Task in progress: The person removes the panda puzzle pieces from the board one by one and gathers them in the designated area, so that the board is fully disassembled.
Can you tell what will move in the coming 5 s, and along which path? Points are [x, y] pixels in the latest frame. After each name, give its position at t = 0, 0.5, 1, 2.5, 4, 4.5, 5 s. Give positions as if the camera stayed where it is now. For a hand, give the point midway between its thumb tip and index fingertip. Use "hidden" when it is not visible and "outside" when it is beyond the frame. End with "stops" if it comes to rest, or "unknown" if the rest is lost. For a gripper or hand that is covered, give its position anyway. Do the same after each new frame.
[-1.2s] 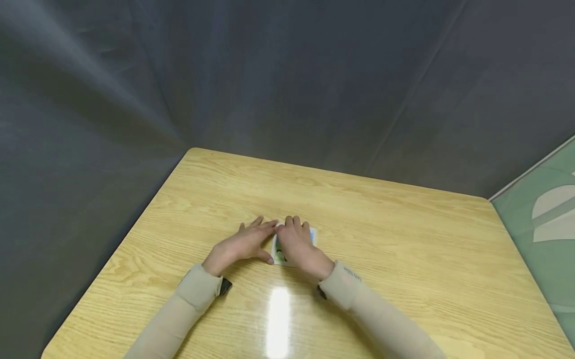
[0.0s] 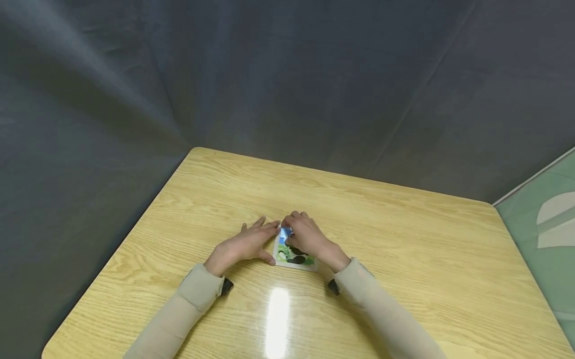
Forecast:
blue sky corner puzzle piece: [286, 232] [285, 234] [328, 227] [333, 227] stops
right hand: [290, 235] [292, 233] [336, 231] [304, 241] [305, 238] [302, 237] [314, 231]

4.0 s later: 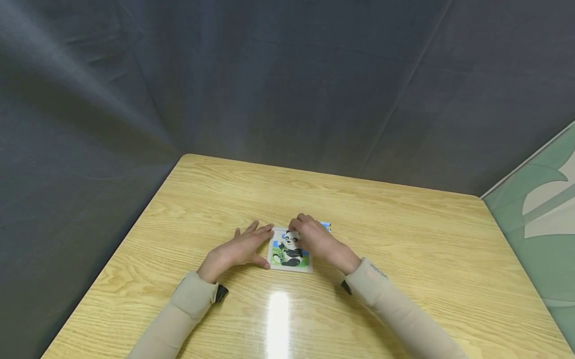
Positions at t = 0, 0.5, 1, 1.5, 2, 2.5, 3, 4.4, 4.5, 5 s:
panda face puzzle piece: [291, 237] [291, 237] [298, 233] [337, 227] [352, 230] [348, 229] hidden [353, 231] stops
right hand: [299, 240] [296, 239] [307, 232] [347, 230] [361, 233] [355, 229] [325, 229] [304, 238] stops

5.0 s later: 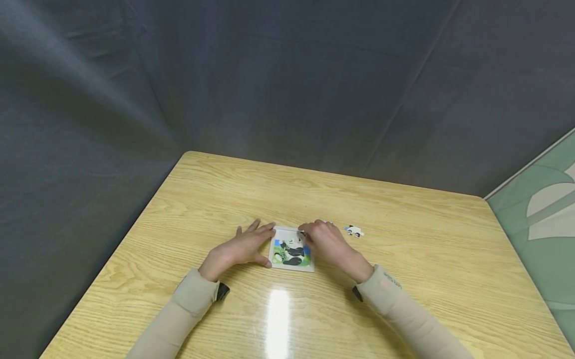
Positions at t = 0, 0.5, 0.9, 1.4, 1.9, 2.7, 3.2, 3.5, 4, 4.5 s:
panda ear and sky corner puzzle piece: [304, 237] [304, 238] [305, 238] [303, 239] [303, 238] [356, 226] [366, 229] [371, 230] [376, 230] hidden
right hand: [309, 236] [309, 239] [310, 240] [308, 240] [311, 237] [363, 224] [372, 231] [377, 232] [382, 232] unknown

